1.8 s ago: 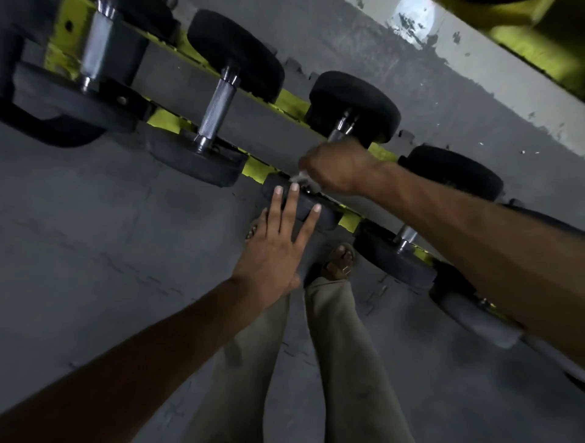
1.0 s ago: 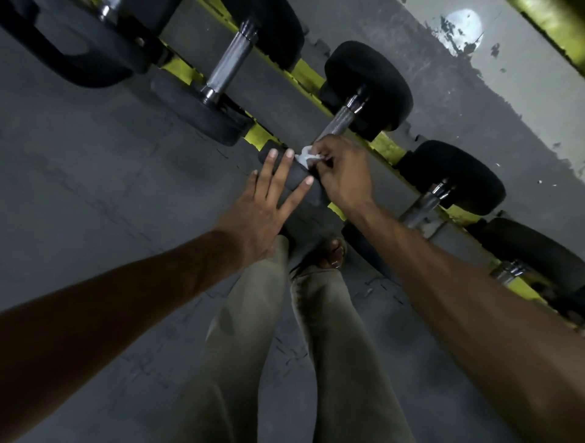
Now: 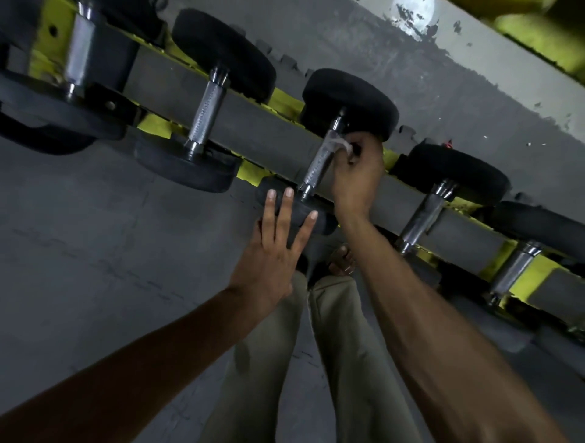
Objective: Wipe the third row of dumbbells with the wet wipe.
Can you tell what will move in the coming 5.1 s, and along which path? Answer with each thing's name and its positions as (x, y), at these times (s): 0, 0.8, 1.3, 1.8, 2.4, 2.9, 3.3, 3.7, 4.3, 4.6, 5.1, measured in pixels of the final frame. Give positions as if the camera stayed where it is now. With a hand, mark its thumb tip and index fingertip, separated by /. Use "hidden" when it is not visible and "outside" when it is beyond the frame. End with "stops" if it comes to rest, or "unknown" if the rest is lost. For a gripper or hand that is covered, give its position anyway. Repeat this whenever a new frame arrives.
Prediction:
white wet wipe: (337, 142) hidden hidden (318, 178) (331, 141) (321, 128) (307, 157) (317, 152) (334, 168) (336, 146) (348, 139)
right hand: (342, 146)/(343, 141) (300, 183)/(310, 190) (307, 190)/(305, 190) (322, 184)/(311, 170) (342, 146)/(341, 144) (335, 148)/(329, 131) (317, 154)/(314, 143) (329, 142)/(328, 138) (336, 153)/(329, 150) (343, 140)/(328, 132) (349, 140)/(350, 138)

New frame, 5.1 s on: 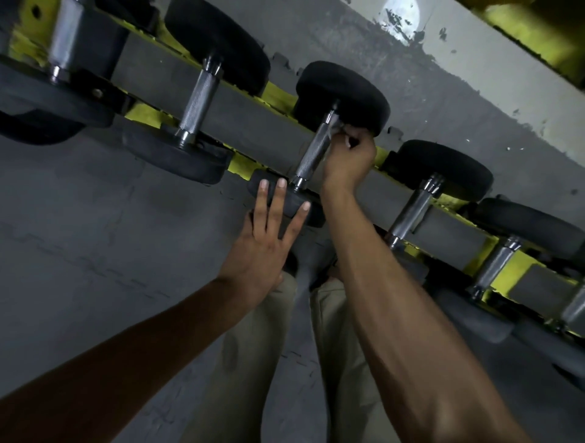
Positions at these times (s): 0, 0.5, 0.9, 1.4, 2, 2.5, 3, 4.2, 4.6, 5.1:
white wet wipe: (340, 133) (290, 169) (335, 194) (392, 225) (398, 242) (402, 199) (412, 183) (394, 233) (401, 208) (409, 181)
left hand: (289, 260)/(298, 197) (285, 254)/(301, 198) (300, 266)/(315, 206) (380, 296)/(398, 240) (384, 313)/(397, 249) (381, 306)/(399, 241) (374, 305)/(399, 241) (397, 317)/(415, 261) stops
right hand: (341, 135)/(342, 132) (300, 159)/(305, 153) (317, 195)/(308, 195) (406, 246)/(390, 235) (404, 248)/(404, 244) (420, 211)/(414, 203) (425, 196)/(415, 186) (412, 248)/(394, 238) (419, 250)/(404, 240) (422, 188)/(411, 178)

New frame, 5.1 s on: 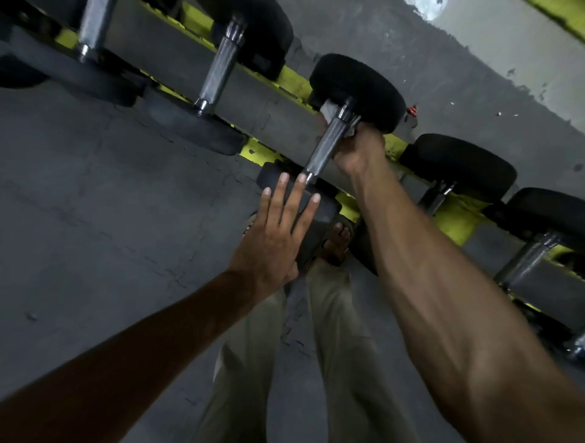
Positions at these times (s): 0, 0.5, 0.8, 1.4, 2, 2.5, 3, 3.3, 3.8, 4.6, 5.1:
white wet wipe: (333, 114) (335, 117) (330, 129) (320, 136) (319, 149) (315, 155) (311, 162) (305, 170) (330, 173) (317, 156) (350, 132)
left hand: (303, 256)/(309, 188) (300, 256)/(310, 189) (300, 257)/(309, 188) (302, 259)/(310, 189) (303, 258)/(311, 188) (304, 260)/(311, 189) (284, 256)/(313, 194) (278, 249)/(310, 196) (280, 250)/(313, 196) (274, 247)/(311, 195) (274, 250)/(311, 197)
right hand: (347, 122)/(334, 110) (346, 128)/(336, 117) (339, 149)/(340, 131) (321, 144)/(315, 135) (321, 146)/(319, 145) (302, 175)/(299, 171) (318, 165)/(317, 158) (309, 165)/(312, 159) (327, 175)/(327, 173) (324, 166)/(322, 157) (348, 136)/(356, 129)

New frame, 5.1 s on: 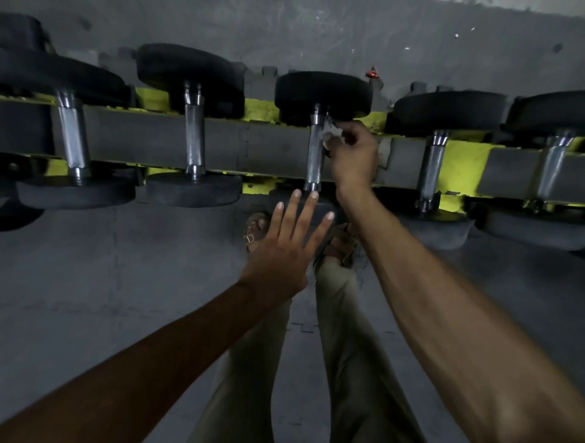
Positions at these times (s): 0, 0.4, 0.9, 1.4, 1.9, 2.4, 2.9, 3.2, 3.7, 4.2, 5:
white wet wipe: (330, 132) (315, 118) (302, 167) (327, 165) (325, 146) (323, 131) (316, 154) (311, 167) (304, 188) (305, 167) (325, 129)
left hand: (312, 266)/(324, 206) (311, 267)/(323, 206) (295, 274)/(310, 220) (307, 259)/(318, 202) (308, 258)/(317, 203) (308, 258)/(317, 202) (302, 258)/(318, 203) (305, 263)/(313, 207) (305, 267)/(311, 211) (304, 265)/(311, 212) (303, 262)/(311, 213)
right hand: (330, 137)/(335, 127) (322, 145)/(313, 129) (307, 158)/(309, 157) (324, 167)/(326, 163) (330, 152)/(320, 141) (327, 133)/(327, 130) (304, 188)/(304, 186) (301, 185)/(306, 183) (312, 187)/(307, 176) (324, 172)/(310, 168) (332, 127)/(328, 129)

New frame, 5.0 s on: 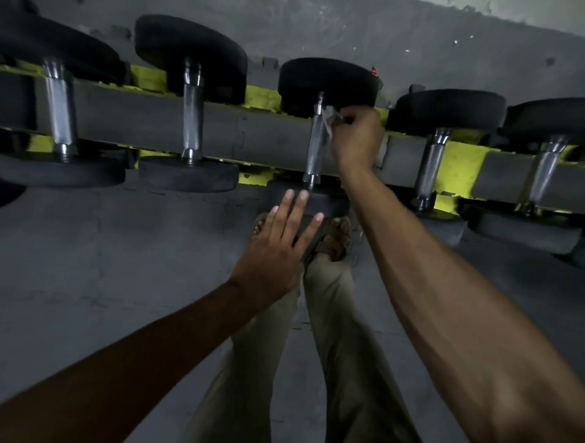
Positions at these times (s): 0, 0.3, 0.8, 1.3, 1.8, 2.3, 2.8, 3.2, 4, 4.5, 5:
white wet wipe: (329, 121) (304, 141) (306, 149) (307, 156) (309, 163) (310, 125) (329, 116) (307, 143) (312, 175) (309, 109) (307, 145)
right hand: (336, 119)/(332, 121) (317, 136)/(314, 134) unknown

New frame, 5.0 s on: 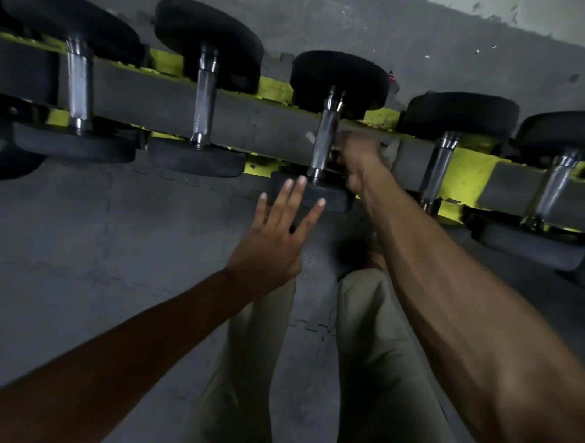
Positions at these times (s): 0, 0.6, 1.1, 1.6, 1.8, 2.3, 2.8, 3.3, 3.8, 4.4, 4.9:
white wet wipe: (314, 139) (426, 202) (422, 208) (439, 198) (419, 168) (438, 158) (432, 166) (424, 185) (417, 202) (416, 165) (438, 159)
left hand: (300, 252)/(314, 194) (390, 278)/(412, 219) (411, 294)/(434, 229) (411, 296)/(432, 230) (418, 291)/(433, 231) (398, 292)/(432, 232) (412, 290)/(435, 231) (421, 287)/(434, 230) (427, 282)/(435, 228) (427, 269)/(430, 230) (420, 285)/(432, 231)
right hand: (333, 147)/(324, 141) (433, 198)/(427, 194) (427, 204)/(420, 203) (431, 201)/(433, 202) (437, 179)/(427, 174) (452, 165)/(445, 162) (447, 167)/(437, 164) (417, 203)/(425, 212) (434, 205)/(425, 201) (432, 183)/(422, 181) (443, 167)/(437, 164)

